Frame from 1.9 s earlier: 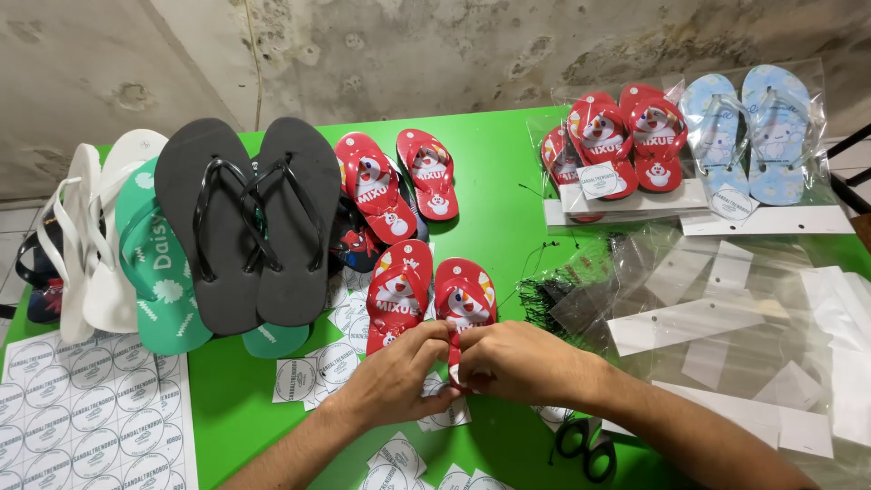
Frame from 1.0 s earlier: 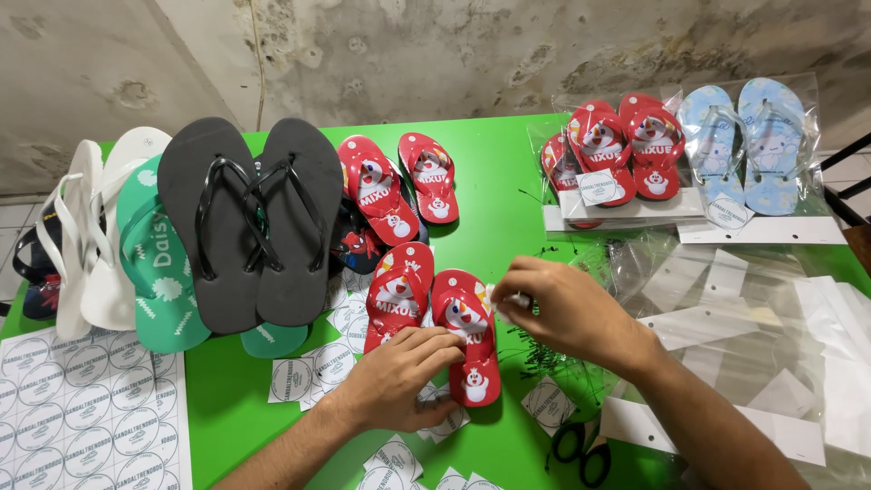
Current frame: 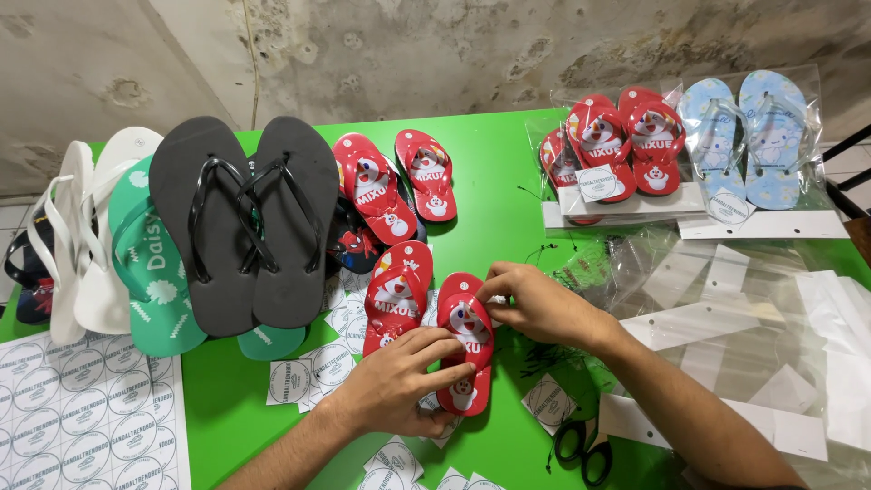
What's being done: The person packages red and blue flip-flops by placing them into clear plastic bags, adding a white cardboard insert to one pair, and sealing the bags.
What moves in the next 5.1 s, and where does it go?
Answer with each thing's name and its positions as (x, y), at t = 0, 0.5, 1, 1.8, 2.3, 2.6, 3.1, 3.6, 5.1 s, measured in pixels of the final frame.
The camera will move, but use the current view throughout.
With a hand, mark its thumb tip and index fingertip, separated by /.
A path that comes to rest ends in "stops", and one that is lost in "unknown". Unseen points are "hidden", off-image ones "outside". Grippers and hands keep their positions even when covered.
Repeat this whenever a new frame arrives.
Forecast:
red Mixue flip-flop: (465, 342) (468, 340) (466, 333) (461, 334) (462, 334) (462, 334) (465, 334) (452, 316) (447, 306)
crumpled white tissue: (493, 304) (494, 276) (463, 340) (449, 323) (447, 317) (448, 327) (488, 284) (486, 271) (439, 317)
left hand: (449, 414)/(470, 368) (459, 408)/(464, 370) (461, 395)/(459, 371) (463, 403)/(455, 379) (461, 400)/(456, 378) (462, 399)/(453, 378) (475, 416)/(450, 368) (436, 366)/(435, 343) (432, 348)/(428, 336)
right hand: (481, 312)/(475, 310) (492, 284)/(487, 277) (476, 354)/(481, 361) (458, 328)/(462, 334) (473, 328)/(455, 327) (466, 335)/(465, 345) (496, 282)/(485, 275) (493, 273)/(473, 266) (452, 330)/(437, 320)

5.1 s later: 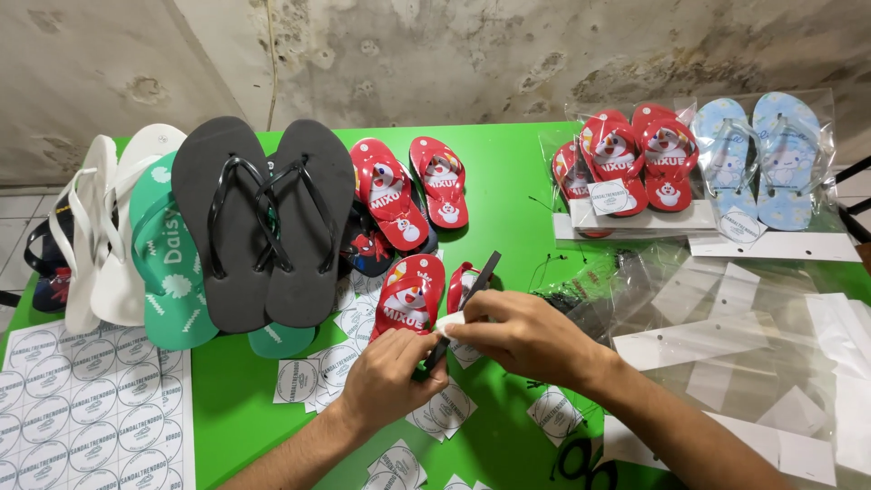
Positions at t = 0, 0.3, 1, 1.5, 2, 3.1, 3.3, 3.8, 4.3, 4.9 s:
crumpled white tissue: (450, 324) (473, 281) (460, 309) (473, 285) (478, 281) (474, 290) (492, 283) (531, 267) (530, 266) (519, 256)
right hand: (463, 337)/(448, 327) (487, 294)/(471, 287) (477, 320)/(456, 312) (486, 298)/(468, 288) (488, 292)/(476, 283) (491, 308)/(465, 299) (471, 339)/(446, 329) (514, 266)/(493, 251) (519, 263)/(500, 252) (523, 255)/(501, 235)

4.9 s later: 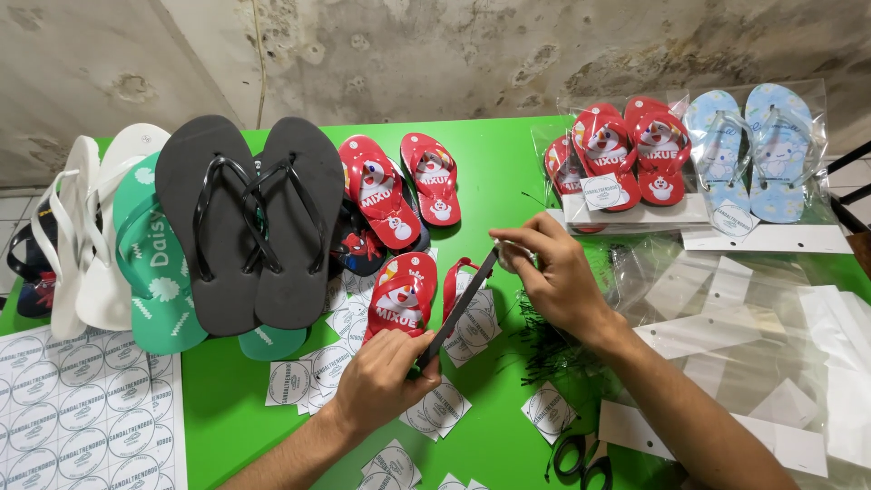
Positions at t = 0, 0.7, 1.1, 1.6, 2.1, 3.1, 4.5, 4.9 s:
red Mixue flip-flop: (457, 308) (454, 309) (460, 304) (452, 303) (448, 301) (440, 317) (464, 347) (464, 347)
red Mixue flip-flop: (400, 312) (400, 312) (400, 312) (400, 312) (400, 312) (400, 312) (403, 343) (409, 349)
crumpled white tissue: (510, 253) (483, 280) (506, 260) (496, 266) (496, 262) hidden (482, 265) (484, 265)
left hand: (436, 353)/(432, 339) (429, 353)/(430, 336) (424, 350)/(423, 335) (431, 365)/(424, 319) (427, 359)/(433, 311) (397, 362)/(452, 364) (392, 327)/(403, 310) (397, 331)/(408, 317)
right hand: (514, 252)/(493, 232) (486, 280)/(475, 259) (508, 251)/(504, 235) (506, 259)/(498, 243) (507, 260)/(499, 245) (505, 264)/(477, 241) (493, 290)/(494, 289) (514, 362)/(520, 357)

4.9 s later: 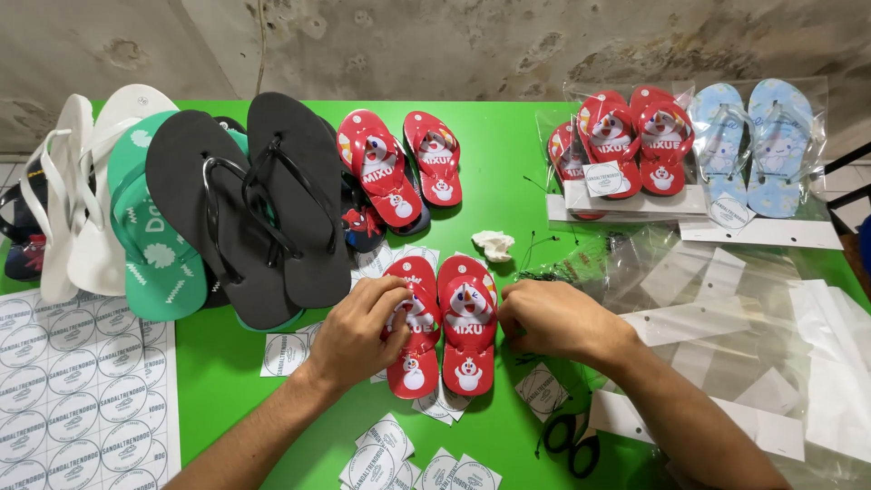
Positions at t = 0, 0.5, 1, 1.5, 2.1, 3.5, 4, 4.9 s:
thin black tag string: hidden hidden hidden hidden hidden (484, 305) (457, 309) (457, 308)
left hand: (399, 309)/(411, 295) (403, 318)/(411, 302) (405, 319)/(410, 304) (410, 324)/(416, 309) (409, 324)/(419, 309) (423, 330)/(415, 328) (428, 317)/(428, 307) (424, 306)/(420, 307)
right hand: (512, 344)/(519, 340) (491, 350)/(497, 346) (503, 279)/(503, 283) (506, 325)/(510, 300) (534, 363)/(536, 345) (493, 312)/(496, 311) (470, 305)/(472, 307) (469, 306)/(468, 306)

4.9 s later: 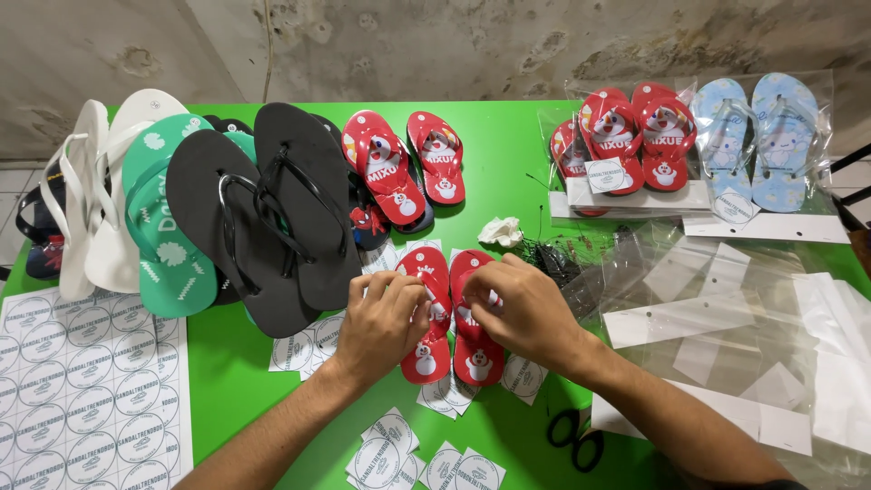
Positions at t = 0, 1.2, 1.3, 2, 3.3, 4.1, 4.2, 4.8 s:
thin black tag string: (459, 302) (442, 306) (442, 306) (441, 310) stops
left hand: (426, 301)/(422, 301) (430, 307)/(433, 294) (431, 310)/(431, 294) (434, 312)/(428, 307) (433, 309)/(438, 307) stops
right hand: (471, 301)/(470, 300) (443, 306)/(445, 304) (443, 308)/(446, 305) (443, 309)/(447, 311) stops

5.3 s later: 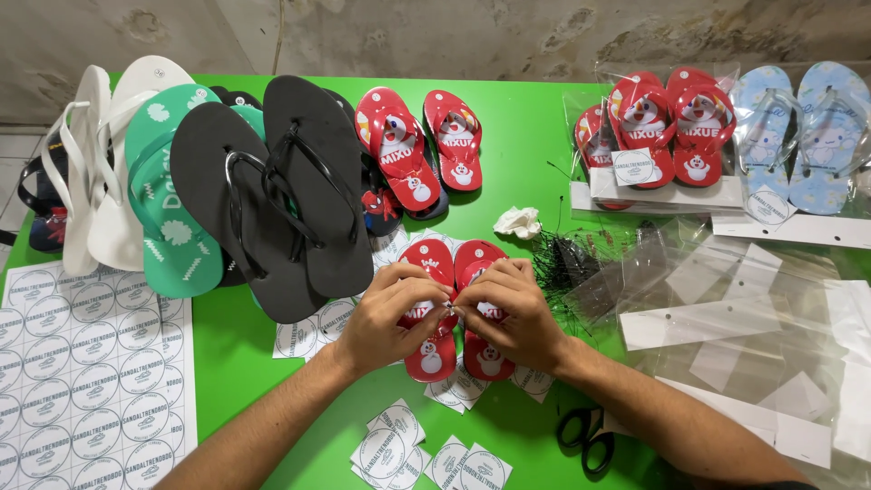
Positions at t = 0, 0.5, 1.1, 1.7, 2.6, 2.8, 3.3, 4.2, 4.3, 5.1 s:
clear plastic bag with white header: (727, 367) (727, 367) (727, 367) (727, 367) (712, 368) (715, 369) (718, 371) (633, 239) (594, 239) (528, 183)
left hand: (446, 306)/(448, 302) (445, 311)/(449, 301) (444, 315)/(449, 307) (445, 314)/(448, 311) (441, 314)/(447, 310) (440, 314)/(447, 312) (438, 313)/(447, 311) (444, 320)/(451, 319) (445, 323)/(452, 319) (440, 279)/(419, 224)
right hand: (454, 305)/(457, 309) (484, 285)/(477, 290) (583, 226)/(568, 223) (605, 410)/(611, 319) (602, 435)/(591, 382) (607, 435)/(602, 401) (633, 446)/(597, 391) (734, 240)/(732, 224) (687, 227)/(684, 203) (601, 208)/(612, 168)

